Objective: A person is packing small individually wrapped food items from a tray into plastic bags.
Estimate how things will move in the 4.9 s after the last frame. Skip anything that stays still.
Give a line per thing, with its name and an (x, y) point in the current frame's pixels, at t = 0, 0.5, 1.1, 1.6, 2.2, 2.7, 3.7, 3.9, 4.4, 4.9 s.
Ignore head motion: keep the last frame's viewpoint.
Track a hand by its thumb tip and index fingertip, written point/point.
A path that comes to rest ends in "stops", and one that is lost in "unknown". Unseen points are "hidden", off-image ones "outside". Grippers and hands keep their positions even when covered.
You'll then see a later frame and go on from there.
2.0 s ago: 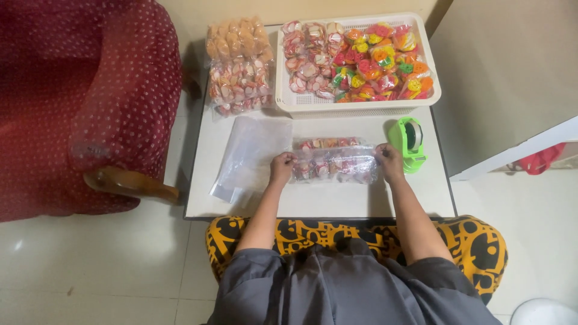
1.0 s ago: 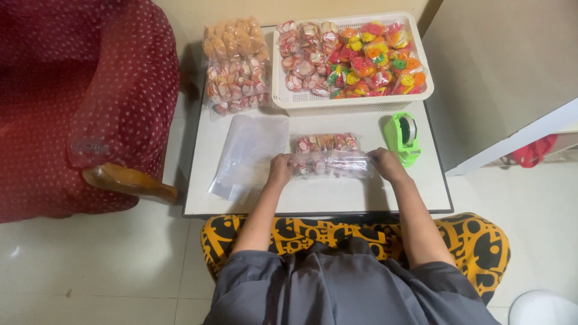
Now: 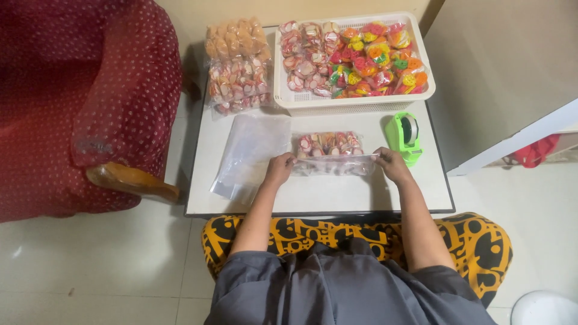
clear plastic bag of red-and-white snack packets: (331, 154) (333, 141) (333, 141) (334, 140) (334, 138) (335, 138) (337, 143) stops
left hand: (294, 162)/(295, 161) (292, 140)/(295, 140) (294, 129)/(291, 121) (294, 129)/(285, 119) (301, 142)/(300, 127) (294, 134)/(298, 131) (294, 131)/(298, 132) (295, 132)/(299, 133) (300, 131)/(300, 124) (336, 134)/(331, 132)
right hand: (371, 160)/(371, 158) (378, 131)/(379, 131) (379, 118)/(378, 115) (372, 138)/(373, 126) (372, 127)/(373, 124) (372, 125)/(373, 123) (383, 118)/(378, 121) (385, 117)/(378, 121) (382, 118)/(377, 122) (380, 118)/(373, 119)

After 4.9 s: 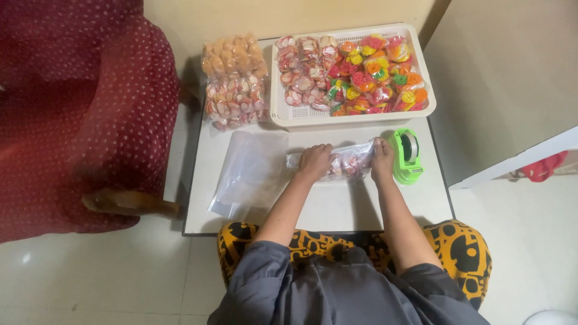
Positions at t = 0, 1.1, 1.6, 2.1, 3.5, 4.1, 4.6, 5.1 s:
left hand: (334, 155)/(329, 152) (337, 157)/(332, 157) (336, 161)/(334, 160) (335, 162)/(329, 159) (343, 159)/(347, 154) (345, 163)/(349, 158) (346, 164)/(347, 164) (348, 163)/(352, 163)
right hand: (378, 139)/(371, 141) (341, 147)/(350, 157) (339, 149)/(345, 157) (366, 162)/(368, 149) (371, 161)/(374, 150) (373, 151)/(373, 151) (372, 148)/(371, 148) (364, 150)/(360, 151)

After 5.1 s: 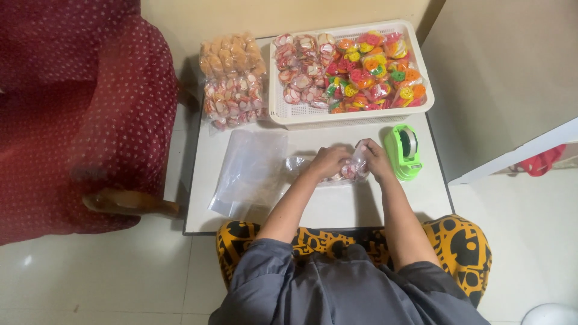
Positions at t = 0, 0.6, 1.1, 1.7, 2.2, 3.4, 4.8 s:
left hand: (346, 161)/(351, 161) (342, 158)/(348, 157) (344, 159)/(352, 154) (339, 162)/(345, 152) (337, 157)/(341, 155) (313, 161)/(317, 157) (303, 161)/(309, 157)
right hand: (363, 148)/(359, 149) (359, 149)/(359, 148) (348, 165)/(354, 143) (349, 163)/(350, 150) (350, 155)/(350, 155) (348, 160)/(350, 158) (346, 160)/(348, 159)

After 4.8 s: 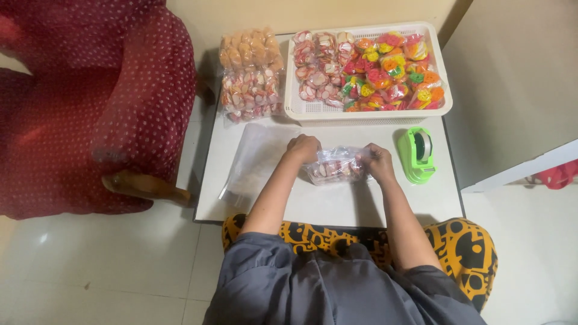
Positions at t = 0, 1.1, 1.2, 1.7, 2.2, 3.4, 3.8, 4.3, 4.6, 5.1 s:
left hand: (314, 155)/(320, 152) (323, 157)/(323, 152) (325, 163)/(325, 155) (325, 163)/(322, 151) (322, 161)/(327, 154) (319, 154)/(321, 155) (320, 155)/(322, 158) (319, 160)/(322, 161) stops

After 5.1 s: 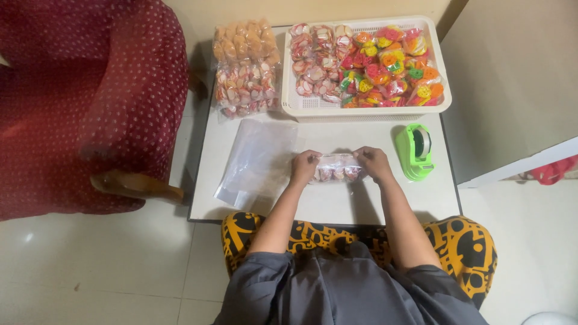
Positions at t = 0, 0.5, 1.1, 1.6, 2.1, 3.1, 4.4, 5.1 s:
clear plastic bag of red-and-white snack packets: (336, 168) (337, 160) (340, 150) stops
left hand: (318, 162)/(322, 157) (323, 155)/(322, 152) (331, 172)/(336, 156) (342, 167)/(348, 152) (340, 166)/(347, 152) (336, 167)/(353, 165) stops
right hand: (355, 156)/(354, 155) (357, 152)/(358, 153) (359, 160)/(360, 159) (359, 161)/(361, 159) (362, 162)/(363, 156) (377, 154)/(378, 153) (433, 168)/(435, 166) (435, 182)/(434, 180)

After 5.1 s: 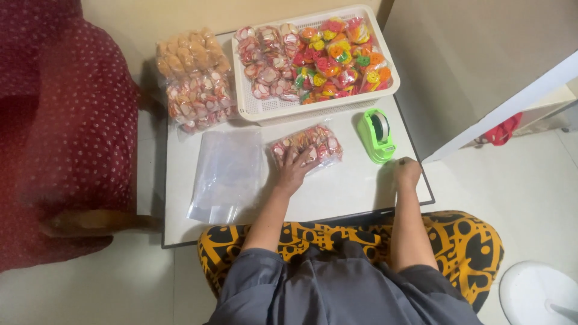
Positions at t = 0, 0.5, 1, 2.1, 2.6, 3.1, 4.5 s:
left hand: (303, 167)/(318, 163) (303, 168)/(319, 162) (304, 169)/(319, 164) (303, 168)/(320, 162) (303, 169)/(320, 162) (304, 170)/(320, 164) (298, 170)/(299, 157)
right hand: (399, 165)/(398, 163) (338, 160)/(339, 157) (326, 159)/(328, 149) (327, 162)/(326, 152) (327, 163)/(339, 151) (327, 163)/(328, 147) (391, 141)/(392, 134)

